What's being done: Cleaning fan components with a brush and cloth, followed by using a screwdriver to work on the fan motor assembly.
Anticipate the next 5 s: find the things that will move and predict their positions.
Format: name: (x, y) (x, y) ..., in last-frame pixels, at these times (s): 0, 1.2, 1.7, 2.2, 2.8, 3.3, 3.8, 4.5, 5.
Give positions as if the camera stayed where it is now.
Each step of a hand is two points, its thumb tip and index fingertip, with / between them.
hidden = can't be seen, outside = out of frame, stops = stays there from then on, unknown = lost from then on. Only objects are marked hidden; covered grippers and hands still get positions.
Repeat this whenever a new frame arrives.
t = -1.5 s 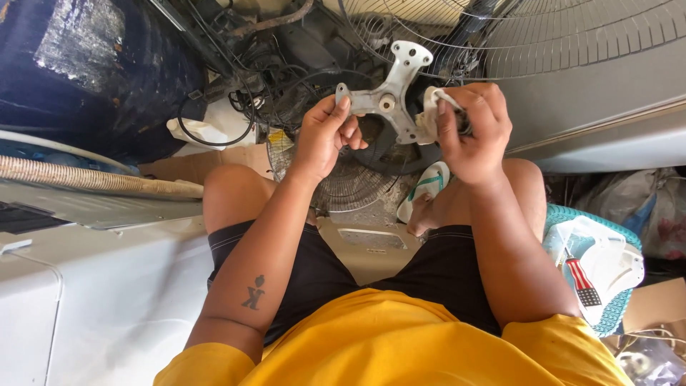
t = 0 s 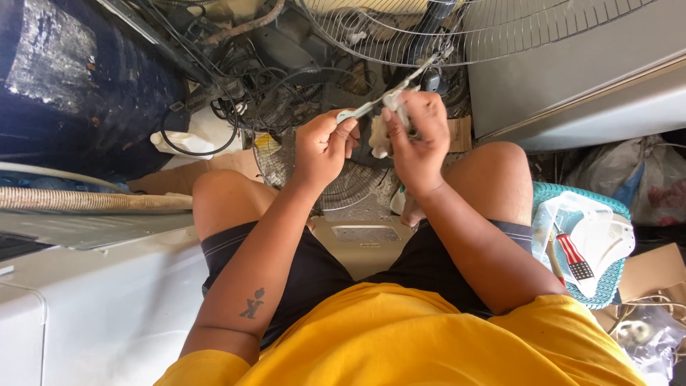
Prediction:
three-armed metal fan blade hub: (392, 93) (378, 82) (389, 89) (381, 87) (335, 80) (344, 86) (357, 89) (366, 87) (364, 106)
beige cleaning cloth: (384, 129) (385, 107) (394, 103) (389, 104) (398, 190) (429, 164) (442, 150) (382, 114) (369, 133)
left hand: (352, 118)/(360, 117) (342, 107)/(358, 125) (357, 113)/(367, 135) (354, 115)/(364, 136) (304, 99)/(320, 100) (309, 103)/(325, 105) (313, 105)/(329, 100) (340, 114)/(344, 120) (348, 129)/(350, 144)
right hand: (384, 107)/(391, 97) (379, 94)/(390, 89) (386, 99)/(405, 90) (382, 93)/(385, 113) (383, 179)/(378, 172) (438, 127)/(429, 121) (466, 108)/(445, 116) (386, 106)/(393, 92) (369, 109)/(366, 103)

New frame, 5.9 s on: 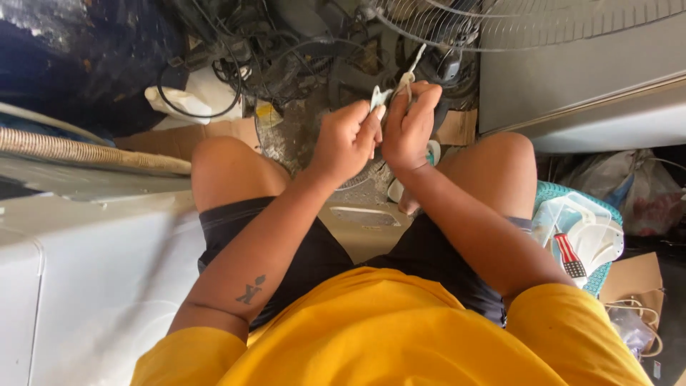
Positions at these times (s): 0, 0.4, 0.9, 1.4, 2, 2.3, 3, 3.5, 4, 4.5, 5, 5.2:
three-armed metal fan blade hub: (399, 86) (415, 84) (381, 58) (410, 72) (386, 86) (380, 112) (397, 81) (408, 81) (440, 84) (411, 103) (369, 124) (369, 142)
beige cleaning cloth: (405, 91) (403, 120) (425, 133) (400, 118) (395, 107) (426, 97) (397, 78) (389, 87) (417, 135) (400, 84) (356, 163) (351, 192)
left hand: (382, 110)/(379, 140) (389, 113)/(388, 114) (350, 82)/(356, 85) (378, 100)/(383, 88) (365, 113)/(368, 122) (362, 111)/(357, 134) (382, 114)/(384, 118) (396, 120)/(396, 122) (406, 121)/(409, 112) (369, 100)/(385, 144) (370, 71)/(377, 80) (395, 95)/(385, 94)
right hand: (399, 93)/(410, 83) (424, 91)/(413, 96) (463, 99)/(441, 98) (426, 81)/(419, 76) (392, 96)/(394, 79) (389, 128)/(379, 117) (401, 89)/(408, 76) (425, 70)/(415, 81) (451, 94)/(435, 86) (433, 81)/(411, 107) (378, 118)/(355, 121) (380, 118)/(367, 126)

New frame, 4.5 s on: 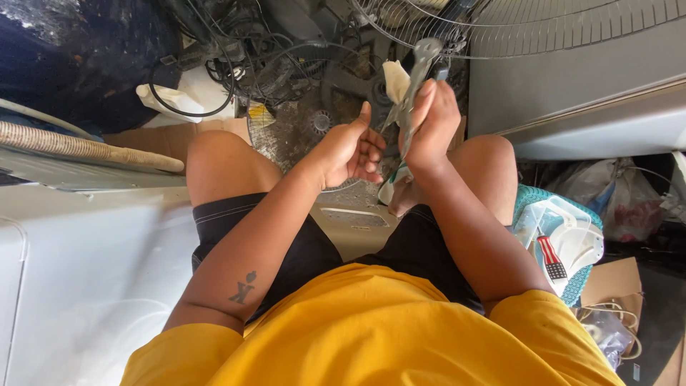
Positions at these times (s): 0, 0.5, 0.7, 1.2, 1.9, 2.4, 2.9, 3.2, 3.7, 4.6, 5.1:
three-armed metal fan blade hub: (407, 105) (365, 124) (366, 141) (399, 104) (387, 96) (399, 113) (682, 190) (608, 277) (562, 256) (573, 252) (573, 252)
beige cleaning cloth: (398, 86) (351, 162) (344, 192) (406, 82) (456, 114) (450, 152) outside (673, 335) (641, 326) outside outside
left hand: (366, 101)/(381, 145) (370, 72)/(376, 81) (393, 95)/(384, 95) (417, 154)/(395, 107) (359, 110)/(360, 132) (364, 128)/(367, 141) (329, 167)/(321, 156) (332, 162)/(325, 146) (328, 164)/(319, 151) (329, 169)/(319, 156) (329, 169)/(319, 157)
right hand: (430, 84)/(408, 109) (375, 118)/(352, 121) (377, 119)/(363, 127) (417, 80)/(408, 102) (461, 72)/(467, 80) (436, 129)/(432, 131) outside/(677, 231) (635, 303)/(630, 300) (581, 273)/(574, 278) (607, 254)/(602, 258) (573, 245)/(592, 239)

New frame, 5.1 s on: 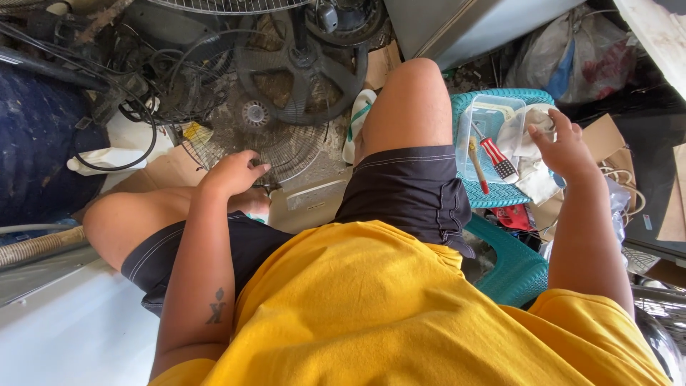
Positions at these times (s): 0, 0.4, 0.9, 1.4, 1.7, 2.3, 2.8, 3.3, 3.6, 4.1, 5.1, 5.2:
flag-patterned screwdriver: (495, 157) (495, 157) (495, 157) (495, 157) (495, 157) (488, 141) (487, 146) (508, 145) (547, 107) outside outside outside
left hand: (265, 166)/(255, 158) (263, 161)/(252, 153) (266, 159)/(256, 150) (144, 38)/(99, 8) outside outside outside outside outside outside stops
right hand: (533, 128)/(553, 112) (542, 136)/(565, 117) (537, 139)/(553, 133) (526, 132)/(545, 109) (478, 156)/(487, 139) (473, 157)/(481, 161) (482, 162)/(496, 147) (515, 158)/(525, 164) (541, 124)/(561, 129) outside outside outside

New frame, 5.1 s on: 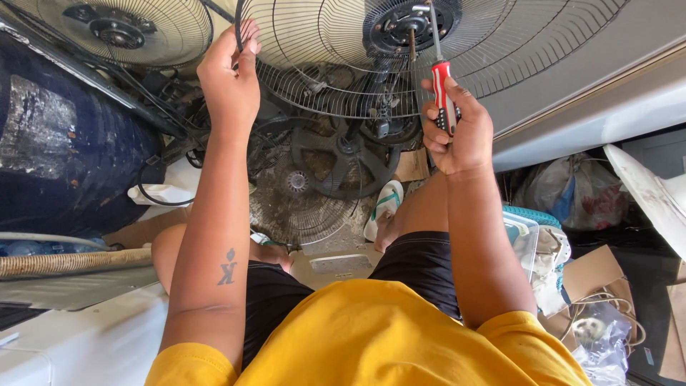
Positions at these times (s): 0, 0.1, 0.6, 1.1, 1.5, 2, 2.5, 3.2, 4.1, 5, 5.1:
flag-patterned screwdriver: (443, 88) (439, 87) (439, 86) (439, 85) (441, 86) (445, 80) (447, 76) (443, 77) (440, 81) (434, 76) (433, 73)
left hand: (247, 50)/(252, 24) (249, 48)/(253, 26) (251, 47)/(253, 26) (251, 49)/(254, 28) (249, 50)/(255, 28) (252, 47)/(256, 27) (258, 49)/(260, 29) stops
right hand: (456, 81)/(429, 80) (452, 81)/(427, 80) (452, 82)/(427, 81) (453, 81)/(427, 80) (453, 79)/(427, 79) (461, 72)/(431, 76) (461, 66)/(438, 76) (456, 70)/(449, 72) (459, 78)/(432, 72) (449, 68)/(424, 63) (444, 68)/(418, 63)

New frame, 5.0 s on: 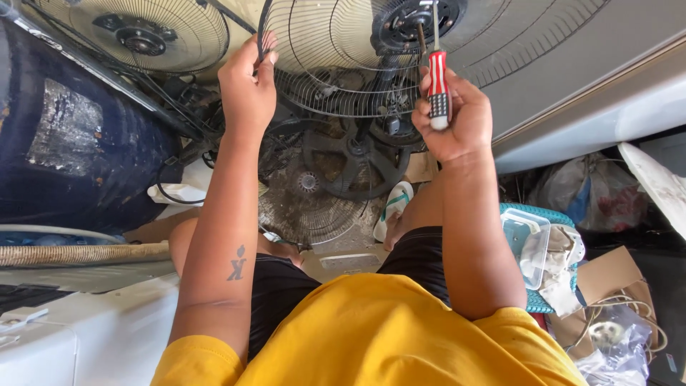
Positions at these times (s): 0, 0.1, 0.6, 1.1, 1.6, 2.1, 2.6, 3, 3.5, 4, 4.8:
flag-patterned screwdriver: (437, 78) (436, 75) (437, 63) (437, 75) (441, 75) (442, 67) (442, 72) (440, 63) (442, 67) (445, 70) (459, 60)
right hand: (453, 71)/(428, 66) (448, 71)/(423, 66) (442, 61)/(433, 71) (451, 68)/(415, 73) (462, 66)/(430, 76) (435, 68)/(447, 64) (455, 64)/(435, 69) (444, 61)/(439, 79) (439, 61)/(437, 68) (456, 63)/(424, 63) (447, 64)/(465, 67)

